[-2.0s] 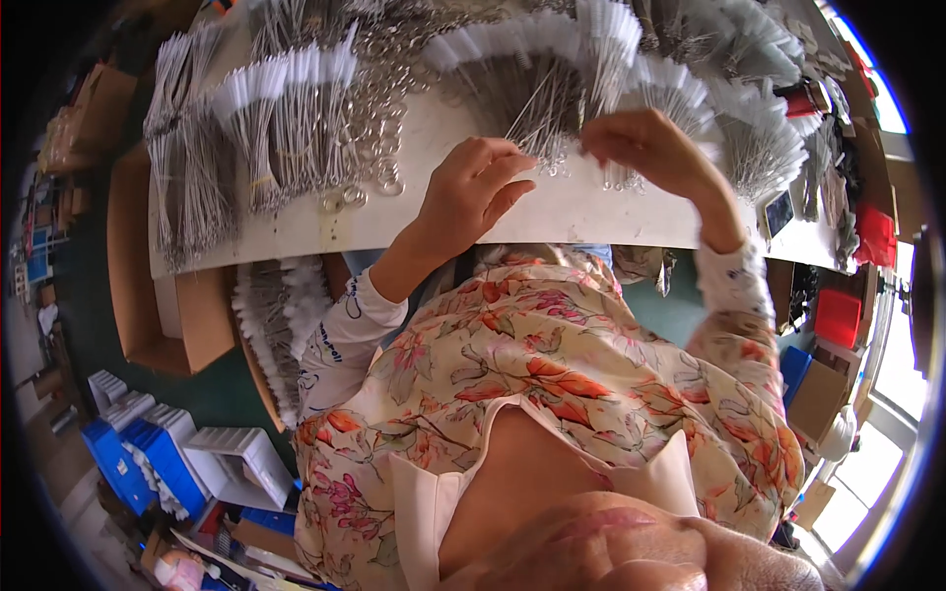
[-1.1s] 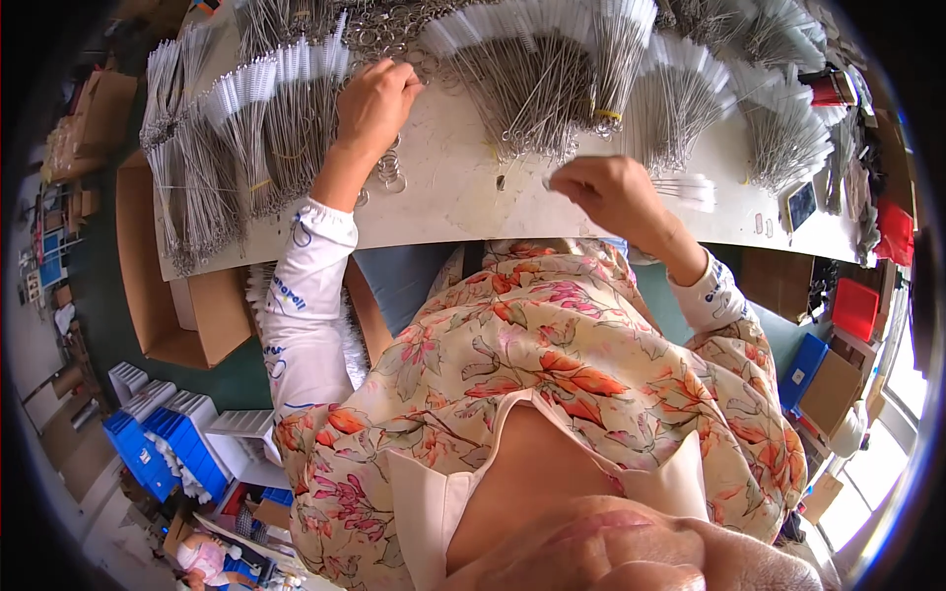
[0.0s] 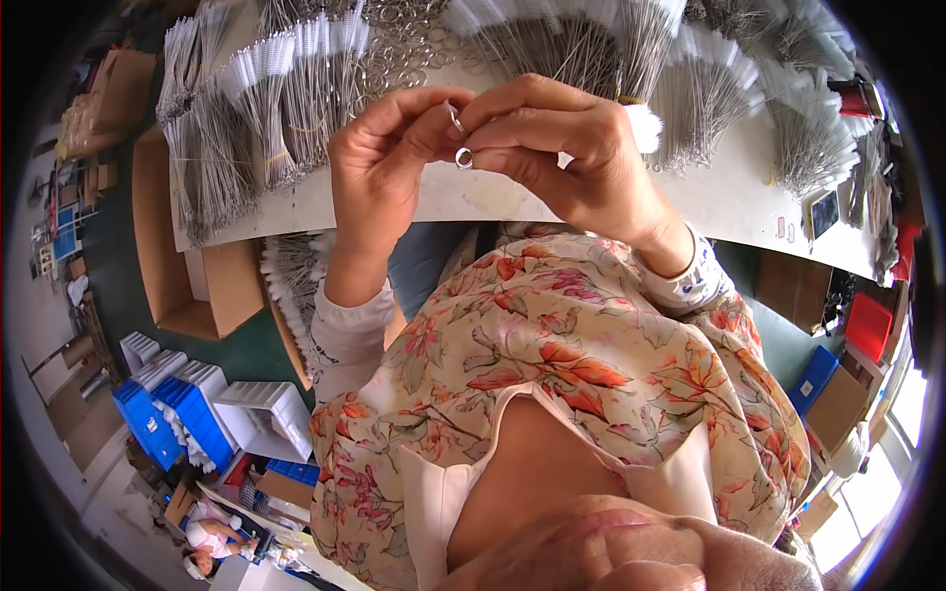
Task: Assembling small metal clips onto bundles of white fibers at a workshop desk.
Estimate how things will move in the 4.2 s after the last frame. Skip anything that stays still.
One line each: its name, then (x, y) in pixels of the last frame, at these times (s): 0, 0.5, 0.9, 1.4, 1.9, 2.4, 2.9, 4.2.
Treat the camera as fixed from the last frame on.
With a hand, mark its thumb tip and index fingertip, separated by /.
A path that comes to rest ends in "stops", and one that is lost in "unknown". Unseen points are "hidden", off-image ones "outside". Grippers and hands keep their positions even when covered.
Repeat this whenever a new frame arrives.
bunch of white-bristled wire brushes: (628, 130) (610, 130) (462, 115) (458, 141) (450, 135) (551, 177) (527, 179) (527, 179)
metal key ring: (454, 115) (433, 127) (427, 110) (419, 128) (421, 121) (430, 204) stops
bunch of white-bristled wire brushes: hidden hidden hidden hidden hidden hidden (282, 50) (162, 70)
left hand: (438, 113)/(457, 97) (422, 138)/(429, 94) (419, 124)/(419, 81) (405, 135)/(411, 96) (407, 128)/(414, 89) (355, 6)/(344, 6) (299, 54)/(309, 49) (174, 66)/(196, 61)
right hand: (481, 165)/(472, 152) (458, 165)/(453, 153) (449, 115)/(446, 122) (457, 144)/(457, 148) (450, 134)/(453, 140) (458, 201)/(453, 193) (536, 19)/(539, 13) (707, 70)/(713, 72)

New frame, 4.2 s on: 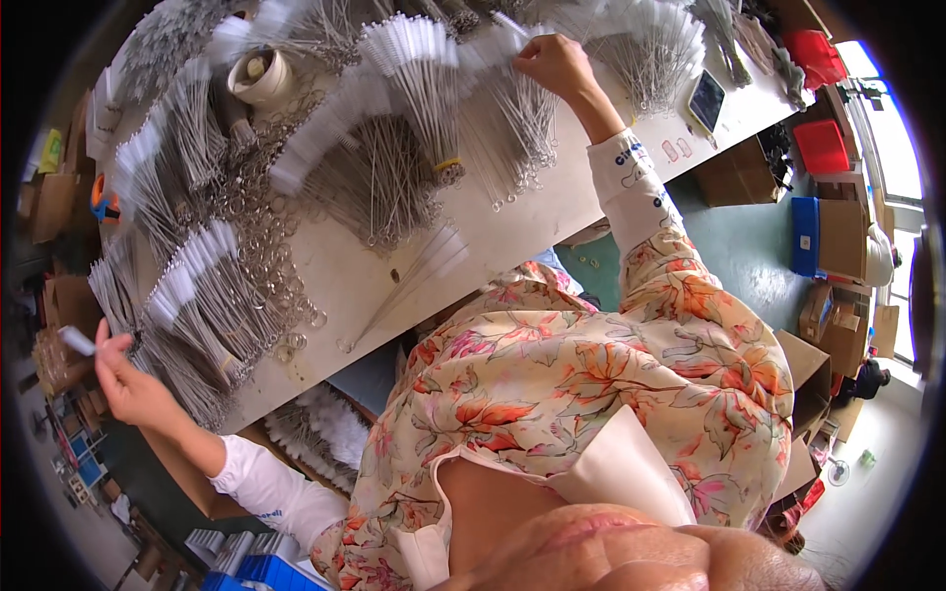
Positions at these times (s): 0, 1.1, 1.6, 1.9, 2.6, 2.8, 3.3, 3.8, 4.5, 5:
bunch of white-bristled wire brushes: (411, 284) (411, 284) (411, 284) (409, 281) (406, 277) (441, 249) (372, 309) (347, 299) (338, 329) (319, 312)
metal key ring: (346, 346) hidden hidden hidden (341, 335) (314, 338) (295, 344) (262, 343) (275, 355) (273, 347)
bunch of white-bristled wire brushes: (100, 352) (290, 242) (316, 241) (334, 317) (488, 248) (426, 283) (335, 327) (289, 321) (309, 340) (328, 341)
left hand: (107, 346)/(119, 332) (309, 210)/(301, 190) (334, 317)/(220, 291) (363, 367)/(288, 268) (346, 332)/(339, 340) (319, 334)/(315, 329) (301, 337)/(288, 316) (275, 335)/(244, 317) (278, 342)/(254, 322) (277, 346)/(256, 316)
right hand: (518, 61)/(526, 57) (330, 188)/(299, 174) (334, 240)/(339, 253) (332, 316)/(338, 315) (421, 291)/(421, 289) (358, 336)/(355, 331) (332, 321)/(334, 332) (278, 321)/(285, 318) (306, 343)/(310, 343) (290, 331)/(295, 329)

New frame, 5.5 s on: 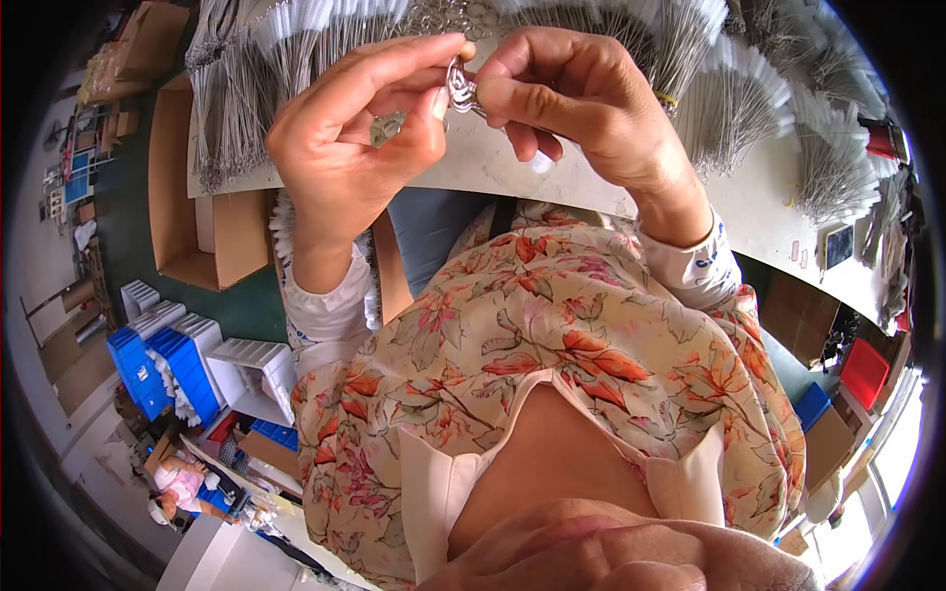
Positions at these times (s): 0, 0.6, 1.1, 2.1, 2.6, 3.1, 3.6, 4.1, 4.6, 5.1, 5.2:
bunch of white-bristled wire brushes: (473, 115) (465, 131) (433, 144) (324, 217) hidden hidden hidden hidden hidden hidden hidden
metal key ring: (455, 80) (445, 78) (425, 115) hidden hidden hidden hidden hidden hidden hidden hidden
bunch of white-bristled wire brushes: (506, 126) (565, 149) (462, 125) (328, 214) hidden hidden hidden hidden hidden hidden hidden
left hand: (438, 90)/(447, 40) (412, 61)/(441, 59) (401, 109)/(418, 101) (367, 221)/(365, 218) (379, 221)/(379, 215) (266, 267)/(274, 278) (343, 242)/(342, 243) (283, 285)/(286, 293) outside outside outside
right hand: (491, 92)/(485, 99) (497, 93)/(480, 94) (474, 118)/(457, 112) (437, 179)/(440, 177) (456, 163)/(459, 161) (608, 88)/(604, 91) (540, 111)/(542, 112) (570, 77)/(566, 79) outside outside outside

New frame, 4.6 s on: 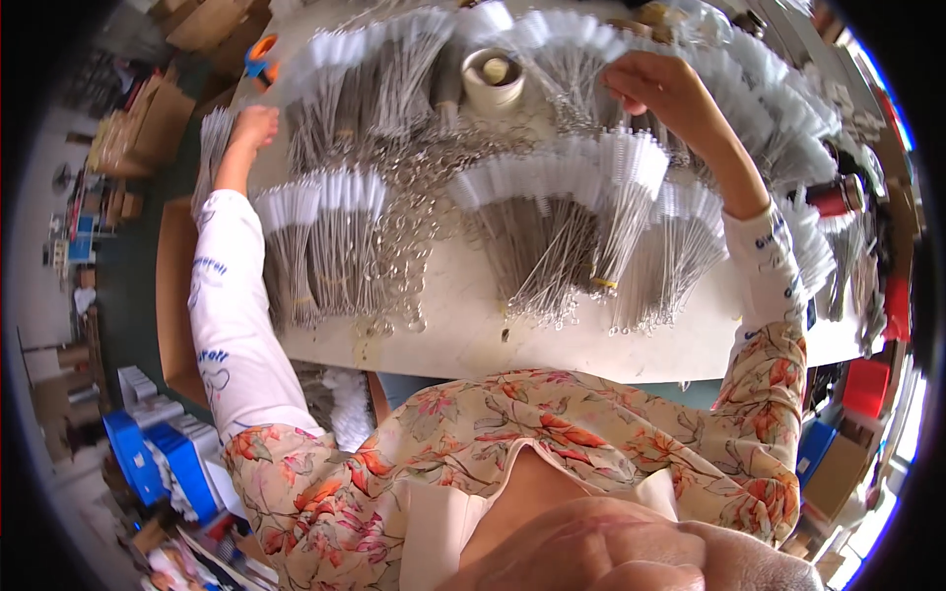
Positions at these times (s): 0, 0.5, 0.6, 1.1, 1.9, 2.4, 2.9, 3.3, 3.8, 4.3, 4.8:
bunch of white-bristled wire brushes: hidden hidden hidden hidden (366, 50) (359, 11) (284, 130) (279, 170) (299, 233) (388, 244) (399, 229)
left hand: (276, 109)/(278, 114) (287, 119)/(284, 126) (275, 123)/(271, 130) (293, 82)/(289, 91) (385, 67)/(383, 76) (376, 18)/(375, 26) (303, 154)/(314, 149) (294, 184)/(317, 180) (296, 246)/(322, 242) (377, 251)/(399, 257) (430, 247)/(448, 245)
right hand: (615, 77)/(611, 82) (498, 52)/(503, 44) (486, 47)/(492, 39) (659, 38)/(660, 44) (636, 78)/(643, 77) (625, 68)/(639, 69) (646, 68)/(655, 68) (739, 70)/(741, 74) (778, 91)/(775, 97) (551, 48)/(556, 43) (700, 4)/(677, 5)

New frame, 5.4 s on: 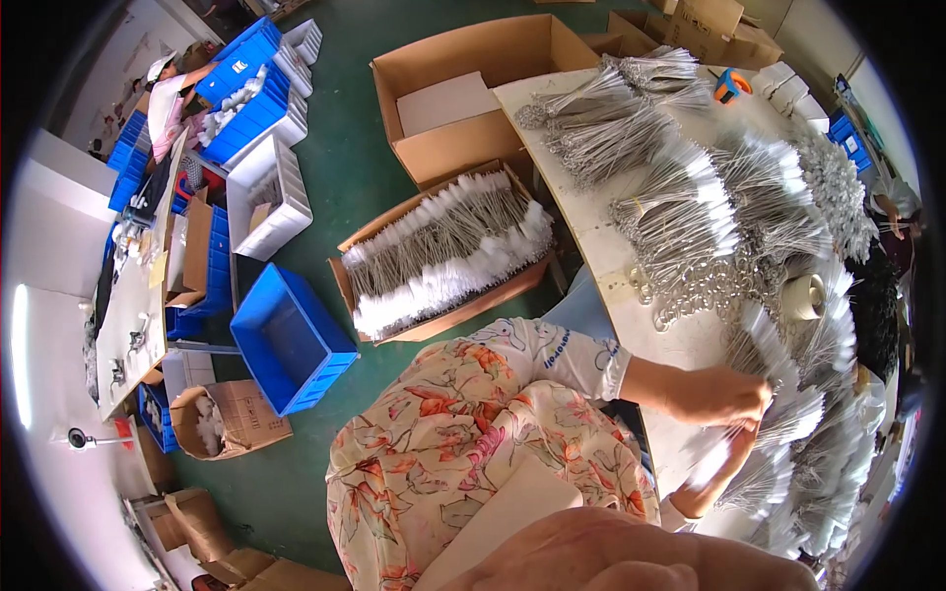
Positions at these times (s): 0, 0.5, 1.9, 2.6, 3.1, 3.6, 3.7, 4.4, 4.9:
bunch of white-bristled wire brushes: (746, 418) (699, 471) (675, 390) (696, 464) (674, 386) (692, 453) (690, 456) (657, 399) (660, 365)
metal key ring: hidden hidden (705, 360) (686, 376) (679, 368) (675, 380) (666, 376) (676, 366) (683, 357)
left hand: (748, 425)/(753, 419) (672, 449)/(687, 442) (735, 362)/(734, 366) (724, 382)/(732, 383) (707, 383)/(736, 375) (702, 393)/(729, 388) (702, 392)/(724, 387) (707, 391)/(731, 375) (710, 371)/(733, 369)
right hand: (757, 413)/(750, 396) (684, 500)/(694, 492) (724, 400)/(725, 393) (700, 417)/(711, 411) (730, 411)/(717, 403) (696, 422)/(704, 415) (682, 425)/(698, 412) (713, 420)/(713, 410) (717, 394)/(710, 389)

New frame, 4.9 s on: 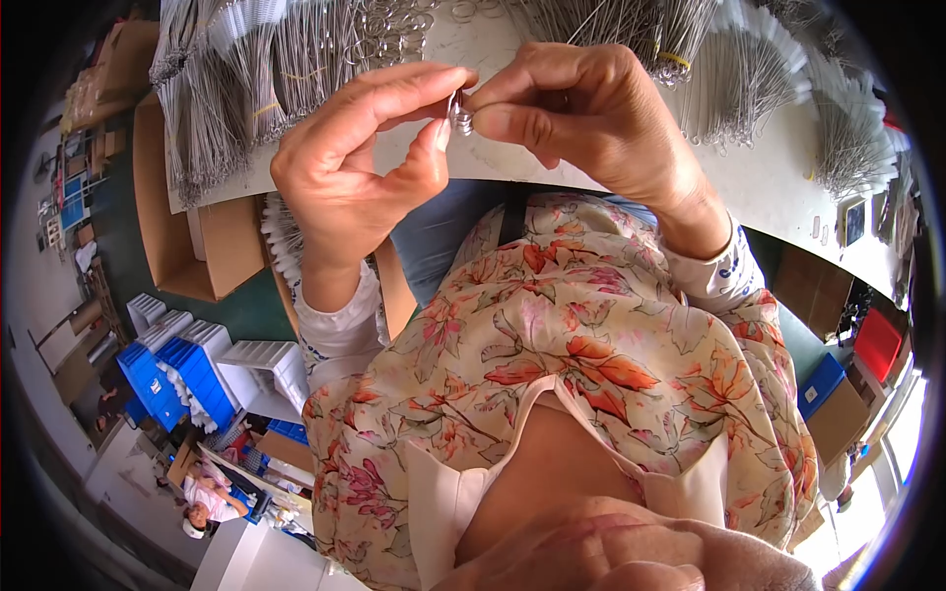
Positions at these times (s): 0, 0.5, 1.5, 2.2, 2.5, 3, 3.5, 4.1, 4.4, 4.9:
bunch of white-bristled wire brushes: (480, 121) (522, 125) (522, 125) (522, 125) (522, 125) (522, 125) (522, 125) (527, 118) (530, 114) (534, 108)
metal key ring: (455, 106) (439, 124) (439, 124) (439, 124) (439, 124) (439, 124) (439, 124) (439, 116) (439, 113) (438, 108)
bunch of white-bristled wire brushes: hidden hidden (192, 100) (189, 99) (259, 40) outside (553, 32) (541, 118) (597, 130) (620, 150)
left hand: (444, 111)/(448, 71) (329, 19)/(320, 26) (205, 106)/(207, 115) (198, 125)/(203, 104) (256, 93)/(276, 81) (545, 22)/outside (560, 91)/(554, 46) (580, 181)/(570, 133) (523, 172)/(526, 144) (435, 108)/(420, 113)
right hand: (488, 118)/(482, 120) (491, 70)/(492, 65) (761, 5)/(759, 9) (853, 89)/(845, 84) (825, 180)/(823, 160) outside outside (593, 114)/(581, 123) (608, 157)/(606, 165) (509, 150)/(512, 145)

